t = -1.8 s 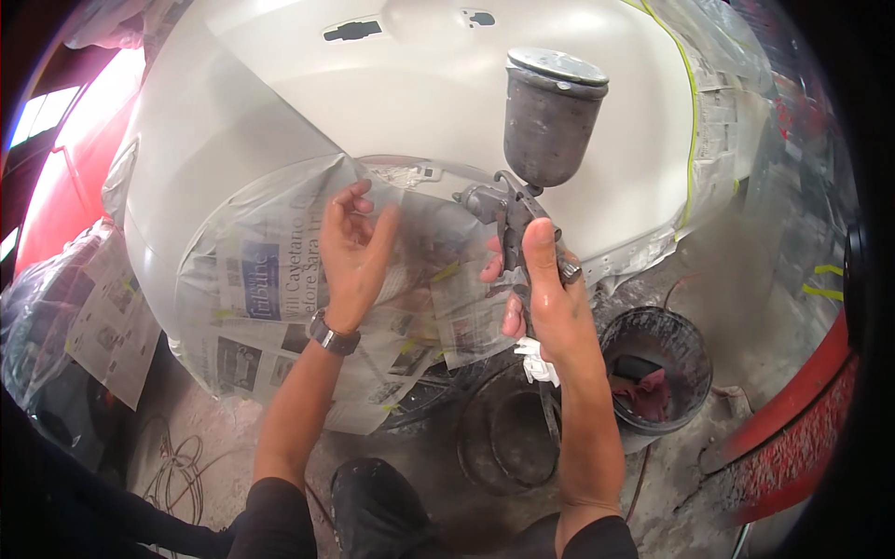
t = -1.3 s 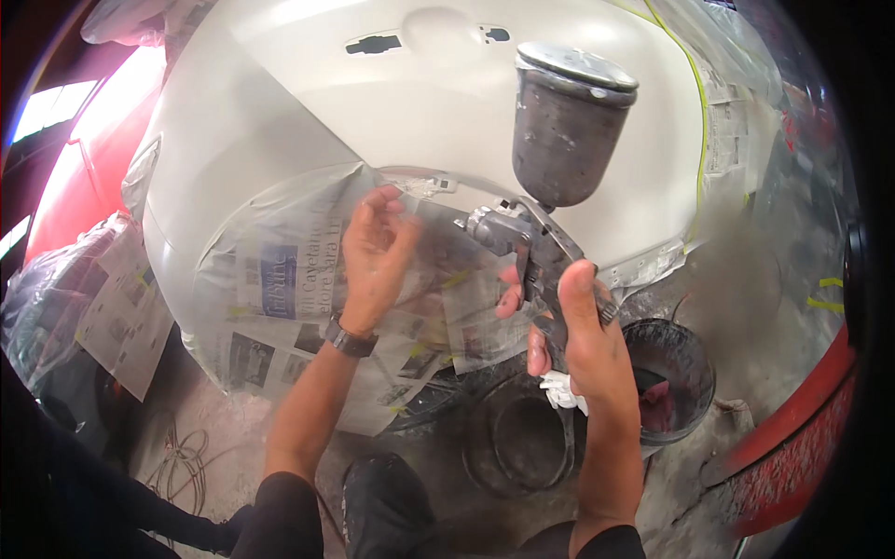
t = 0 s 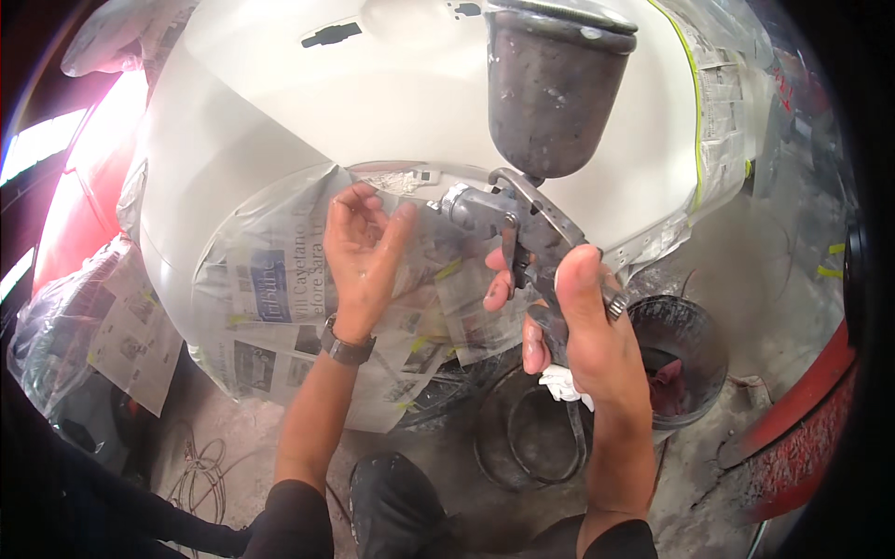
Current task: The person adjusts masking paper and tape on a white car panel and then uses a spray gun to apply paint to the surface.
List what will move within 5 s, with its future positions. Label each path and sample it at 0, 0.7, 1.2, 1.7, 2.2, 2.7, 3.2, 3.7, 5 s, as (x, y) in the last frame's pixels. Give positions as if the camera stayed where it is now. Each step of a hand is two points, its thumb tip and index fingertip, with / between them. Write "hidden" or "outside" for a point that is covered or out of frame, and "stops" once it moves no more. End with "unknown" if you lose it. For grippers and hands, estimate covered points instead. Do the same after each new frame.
gray metal spray gun with paint cup: (531, 196) (520, 201) (518, 205) (539, 205) (598, 195) (580, 201) (532, 207) stops
left hand: (408, 211)/(375, 189) (401, 185)/(373, 185) (407, 294)/(387, 271) (390, 465)/(370, 454) (474, 332)/(470, 244) unknown
right hand: (560, 242)/(507, 298) (559, 235)/(494, 264) (545, 248)/(498, 286) (590, 245)/(516, 266) (627, 211)/(570, 253) (610, 220)/(549, 261) (557, 236)/(501, 276) (566, 232)/(509, 270) (564, 245)/(509, 278)

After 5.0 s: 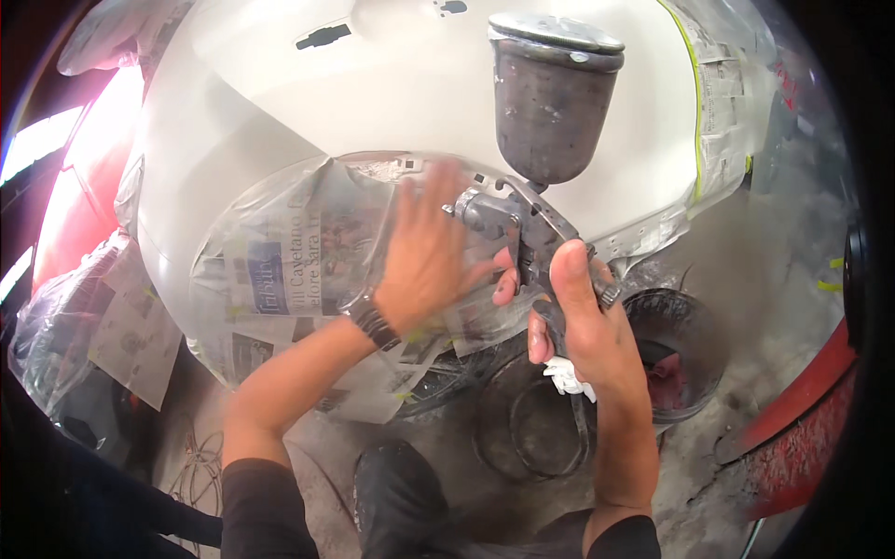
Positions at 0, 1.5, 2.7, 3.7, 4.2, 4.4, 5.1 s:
gray metal spray gun with paint cup: (536, 200) (551, 198) (530, 193) (551, 197) (502, 185) (508, 175) (491, 180)
left hand: (481, 258)/(453, 174) (435, 151)/(384, 41) (454, 206)/(394, 181) (418, 385)/(413, 376) (380, 444)/(383, 438) (378, 444)/(385, 438) (427, 380)/(411, 338)
right hand: (561, 238)/(508, 269) (573, 237)/(520, 272) (554, 214)/(503, 258) (575, 215)/(520, 249) (529, 198)/(485, 244) (520, 183)/(485, 231) (522, 197)/(473, 231)

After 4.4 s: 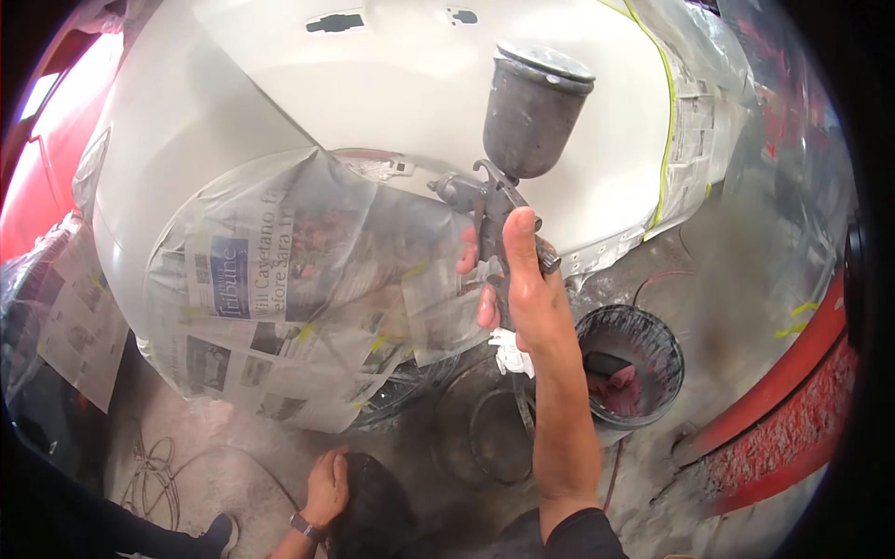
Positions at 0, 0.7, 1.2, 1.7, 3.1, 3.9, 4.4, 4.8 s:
gray metal spray gun with paint cup: (506, 191) (490, 195) (494, 198) (496, 199) (538, 193) (512, 207) (493, 216) (528, 214)
left hand: (340, 459)/(345, 452) (396, 394)/(378, 350) (403, 170)/(361, 176) (342, 164)/(332, 166) (313, 187)/(354, 178) (352, 461)/(342, 451) (387, 471)/(363, 440) (423, 477)/(415, 419)
right hand: (525, 202)/(471, 244) (531, 216)/(460, 244) (523, 219)/(462, 252) (514, 223)/(460, 263) (598, 251)/(484, 258) (535, 271)/(491, 259) (515, 281)/(492, 265) (564, 268)/(493, 291)

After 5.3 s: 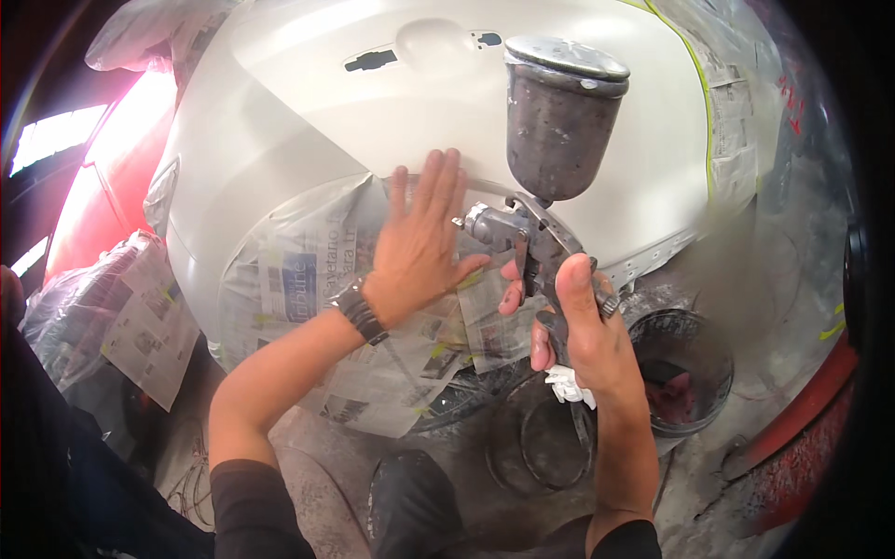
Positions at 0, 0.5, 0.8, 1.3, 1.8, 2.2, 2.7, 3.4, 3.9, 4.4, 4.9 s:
gray metal spray gun with paint cup: (538, 214) (549, 214) (557, 213) (569, 212) (575, 221) (582, 218) (576, 218) (560, 224) (534, 218) (550, 217) (543, 219)
left hand: (478, 259)/(461, 176) (463, 255)/(420, 173) (457, 253)/(419, 169) (519, 258)/(507, 183) (464, 245)/(429, 163) (458, 267)/(449, 183) (508, 267)/(497, 189) (499, 248)/(471, 171) (387, 216)/(373, 142) (453, 236)/(463, 175) (467, 230)/(469, 170)
right hand: (574, 250)/(514, 292) (582, 247)/(523, 286) (584, 251)/(528, 283) (598, 245)/(535, 276) (601, 252)/(543, 285) (616, 251)/(552, 279) (606, 251)/(545, 280) (591, 258)/(536, 286) (552, 259)/(520, 279) (560, 251)/(514, 280) (550, 248)/(508, 276)

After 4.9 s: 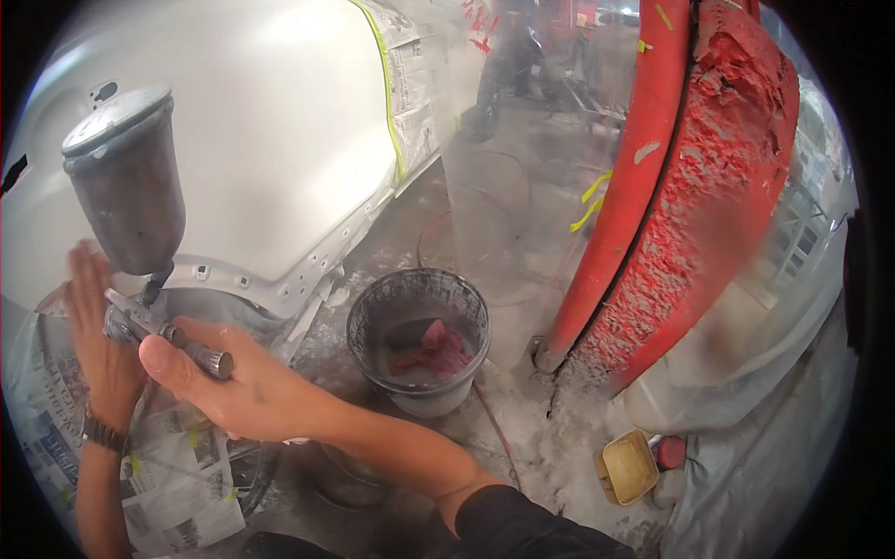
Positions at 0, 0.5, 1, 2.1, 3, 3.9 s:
gray metal spray gun with paint cup: (150, 292) (148, 293) (169, 278) (155, 293) (150, 302) (149, 298)
left hand: (137, 312)/(107, 251) (67, 357)/(31, 285) (176, 325)/(132, 244) (104, 308)/(43, 246) (142, 342)/(87, 269) (157, 299)/(120, 229)
right hand: (148, 335)/(160, 364) (153, 345)/(171, 354) (193, 308)/(187, 346) (187, 311)/(180, 353) (169, 328)/(178, 367) (167, 331)/(180, 369)

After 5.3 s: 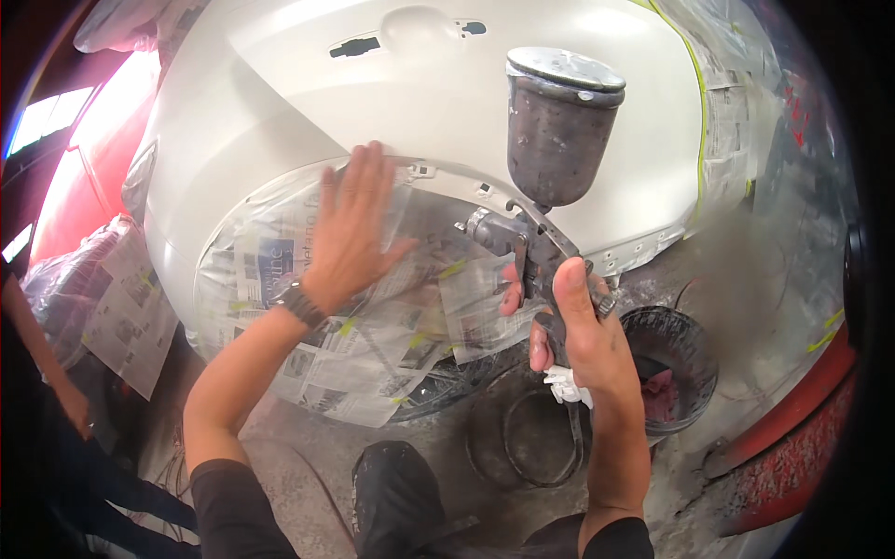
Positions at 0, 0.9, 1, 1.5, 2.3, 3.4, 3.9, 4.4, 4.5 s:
gray metal spray gun with paint cup: (538, 222) (531, 237) (518, 228) (500, 238) (521, 234) (536, 233) (569, 223) (544, 235) (548, 235)
left hand: (416, 240)/(392, 158) (562, 423)/(568, 421) (556, 417)/(561, 415) (539, 412)/(536, 410) (547, 413)/(553, 399) (554, 412)/(559, 399) (558, 408)/(564, 397) (552, 422)/(558, 408) (553, 419)/(559, 406)
right hand: (572, 251)/(515, 283) (585, 327)/(527, 320) (563, 315)/(521, 308) (557, 334)/(495, 305) (569, 319)/(510, 312) (588, 314)/(529, 313) (614, 279)/(549, 286) (610, 345)/(530, 304) (612, 336)/(536, 304)

